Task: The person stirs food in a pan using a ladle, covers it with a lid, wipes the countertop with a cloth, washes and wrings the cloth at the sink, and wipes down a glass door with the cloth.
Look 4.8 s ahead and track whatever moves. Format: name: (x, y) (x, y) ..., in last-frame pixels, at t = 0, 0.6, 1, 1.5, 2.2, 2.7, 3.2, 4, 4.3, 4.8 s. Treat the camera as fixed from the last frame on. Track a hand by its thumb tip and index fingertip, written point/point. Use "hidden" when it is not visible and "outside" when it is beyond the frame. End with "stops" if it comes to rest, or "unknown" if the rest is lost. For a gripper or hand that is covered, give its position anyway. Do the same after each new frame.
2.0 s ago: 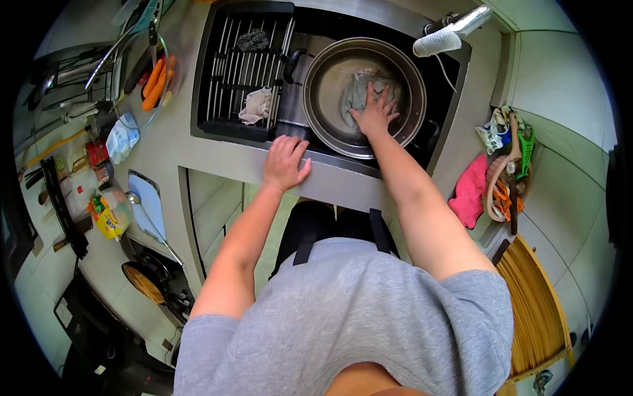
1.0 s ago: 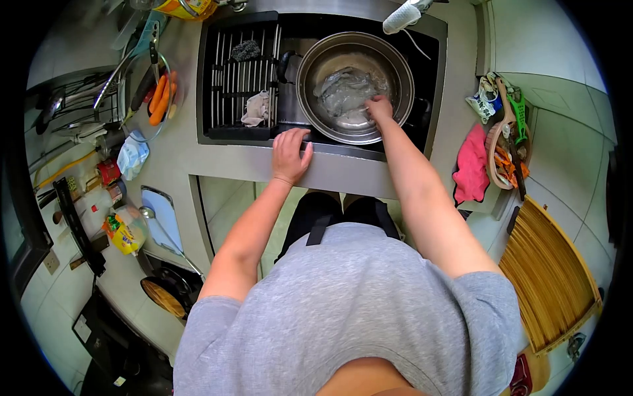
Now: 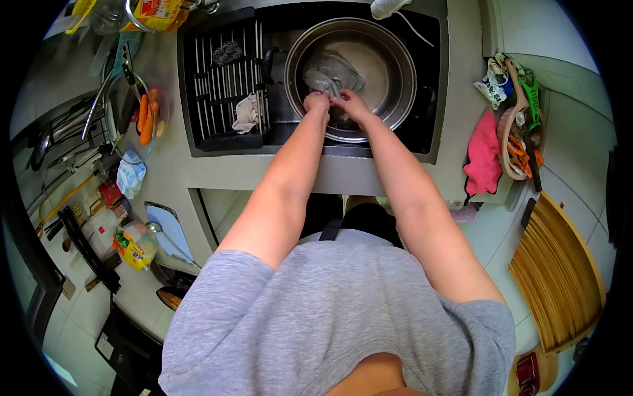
grey-green cleaning cloth: (332, 76) (349, 78) (341, 70) (341, 68) (356, 80) (350, 76) (366, 82) (363, 87) (360, 71) (374, 90)
left hand: (327, 89)/(326, 92) (284, 70)/(293, 71) (234, 59)/(248, 57) (264, 87)/(274, 94) (352, 90)/(354, 69) (376, 103)/(381, 85) (371, 84)/(359, 80) (345, 96)/(346, 72) (369, 94)/(359, 72) (387, 95)/(371, 93)
right hand: (331, 100)/(338, 91) (404, 74)/(403, 72) (425, 66)/(431, 56) (415, 84)/(415, 73) (370, 97)/(370, 79) (386, 62)/(359, 75) (373, 72)/(354, 74) (369, 94)/(382, 81) (394, 65)/(363, 73) (376, 73)/(364, 75)

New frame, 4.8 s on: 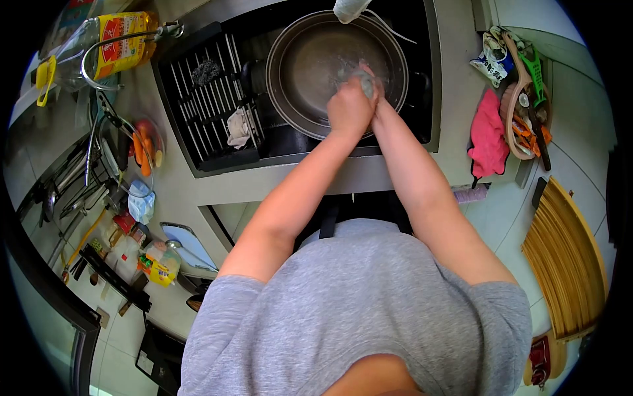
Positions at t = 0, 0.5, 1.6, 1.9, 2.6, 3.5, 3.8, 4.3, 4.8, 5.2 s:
grey-green cleaning cloth: (363, 83) (341, 65) (355, 80) (342, 65) (348, 84) (341, 111) (352, 114) (355, 110) (355, 124) (360, 107)
left hand: (376, 90)/(360, 89) (331, 79)/(307, 53) (357, 78)/(346, 74) (321, 73)/(313, 56) (337, 97)/(337, 96) (332, 140)/(326, 112) (337, 150)/(367, 130) (357, 130)/(344, 122) (367, 154)/(368, 145) (363, 144)/(363, 128)
right hand: (363, 63)/(351, 66) (358, 78)/(369, 47) (354, 70)/(348, 75) (355, 66)/(362, 46) (354, 60)/(364, 69) (353, 69)/(338, 74) (352, 81)/(342, 82) (358, 54)/(356, 75) (343, 68)/(358, 85) (358, 59)/(363, 69)

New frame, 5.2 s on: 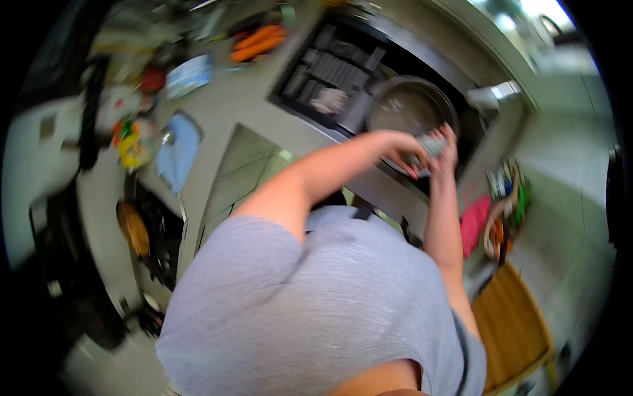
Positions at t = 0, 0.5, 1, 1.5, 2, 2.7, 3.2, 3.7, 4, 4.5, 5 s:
grey-green cleaning cloth: (430, 147) (431, 138) (439, 136) (441, 140) (425, 129) (420, 140) (412, 181) (457, 165) (405, 188) (273, 172) (296, 230)
left hand: (424, 164)/(423, 159) (427, 148)/(427, 142) (426, 152)/(425, 139) (434, 164)/(432, 154) (424, 155)/(413, 138) (404, 150)/(407, 125) (499, 193)/(505, 187) (428, 166)/(427, 141) (411, 180)/(420, 169) (266, 177)/(289, 172) (274, 219)/(287, 214)
right hand: (447, 124)/(443, 131) (435, 122)/(425, 120) (454, 112)/(446, 107) (454, 110)/(457, 129) (445, 112)/(444, 113) (448, 158)/(422, 142) (435, 163)/(415, 149) (461, 179)/(466, 142) (435, 187)/(448, 149) (289, 260)/(275, 217) (288, 251)/(304, 228)

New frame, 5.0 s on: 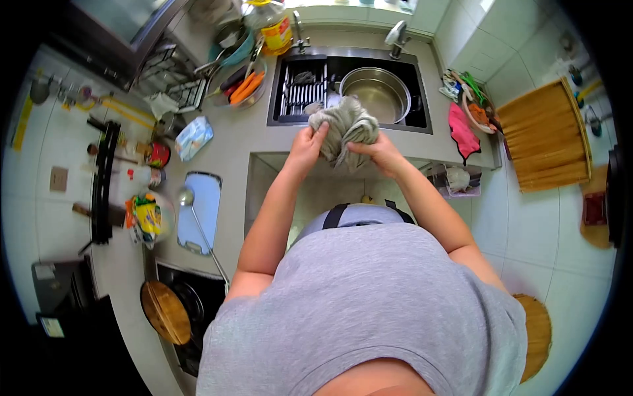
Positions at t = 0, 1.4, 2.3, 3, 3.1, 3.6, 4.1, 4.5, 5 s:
grey-green cleaning cloth: (344, 129) (319, 151) (292, 120) (296, 162) (291, 157) (291, 172) (289, 156) (273, 136) (290, 164)
left hand: (325, 122)/(331, 132) (287, 128)/(302, 122) (249, 116)/(278, 115) (233, 173)/(230, 160) (233, 170)/(231, 157) (231, 174)/(229, 166) (263, 142)/(260, 145) (274, 133)/(268, 123) (352, 114)/(354, 109)
right hand: (349, 145)/(349, 130) (345, 120)/(334, 120) (360, 102)/(337, 112) (353, 109)/(358, 96) (351, 114)/(354, 101) (355, 138)/(349, 127) (310, 126)/(308, 134) (314, 123)/(299, 126) (302, 155)/(288, 151)

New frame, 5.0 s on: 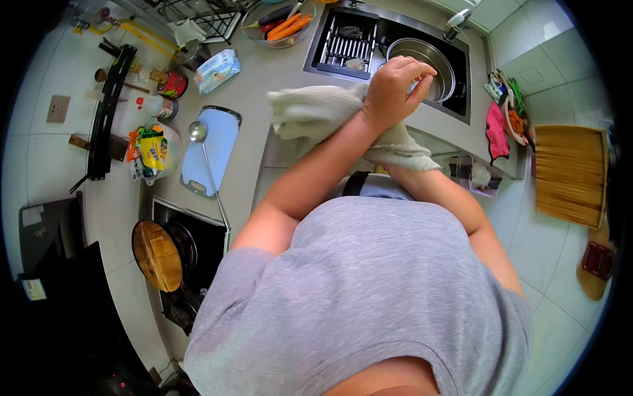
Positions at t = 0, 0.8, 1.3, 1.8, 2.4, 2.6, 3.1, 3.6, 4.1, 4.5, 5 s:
grey-green cleaning cloth: (341, 114) (371, 111) (358, 135) (371, 134) (455, 107) (438, 118) (401, 108) (332, 108) (471, 144) (442, 130) (301, 88)
left hand: (429, 82)/(434, 78) (363, 82)/(388, 82) (342, 99)/(369, 97) (362, 101)/(386, 111) (441, 94)/(439, 99) (422, 102)/(418, 105) (306, 146)/(307, 145) (314, 167)/(315, 165) (348, 171)/(346, 169) (280, 196)/(280, 192) (269, 192)/(271, 190)
right hand: (358, 108)/(342, 100) (374, 84)/(366, 65) (368, 74)/(335, 70) (396, 117)/(388, 113) (467, 118)/(476, 114) (449, 136)/(458, 132) (397, 133)/(391, 99) (343, 108)/(325, 95) (472, 163)/(467, 140) (445, 148)/(440, 122) (301, 105)/(288, 83)

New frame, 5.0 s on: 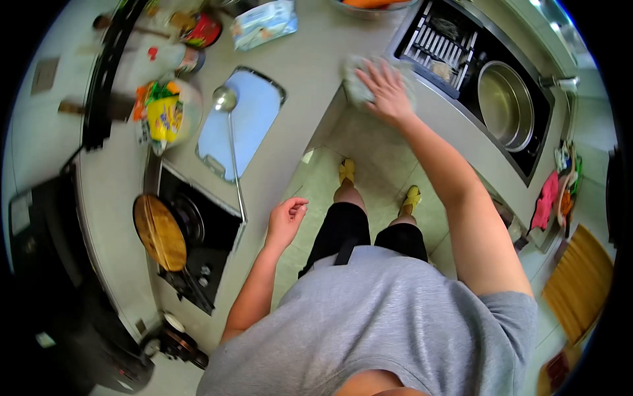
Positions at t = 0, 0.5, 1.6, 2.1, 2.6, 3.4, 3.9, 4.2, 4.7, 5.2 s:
grey-green cleaning cloth: (376, 81) (439, 111) (462, 134) (465, 335) (489, 289) (559, 84) (540, 103) (530, 54) outside (508, 46)
left hand: (304, 206)/(307, 203) (375, 182)/(376, 176) (418, 166)/(419, 165) (462, 179)/(465, 178) (445, 101)/(450, 94) (442, 85)/(443, 76) stops
right hand: (369, 102)/(360, 70) (425, 134)/(427, 108) (471, 139)/(461, 129) (461, 354)/(472, 337) (495, 308)/(495, 289) (554, 90)/(559, 85) (544, 107)/(547, 102) (530, 59)/(536, 54) (473, 2)/outside (512, 53)/(514, 47)

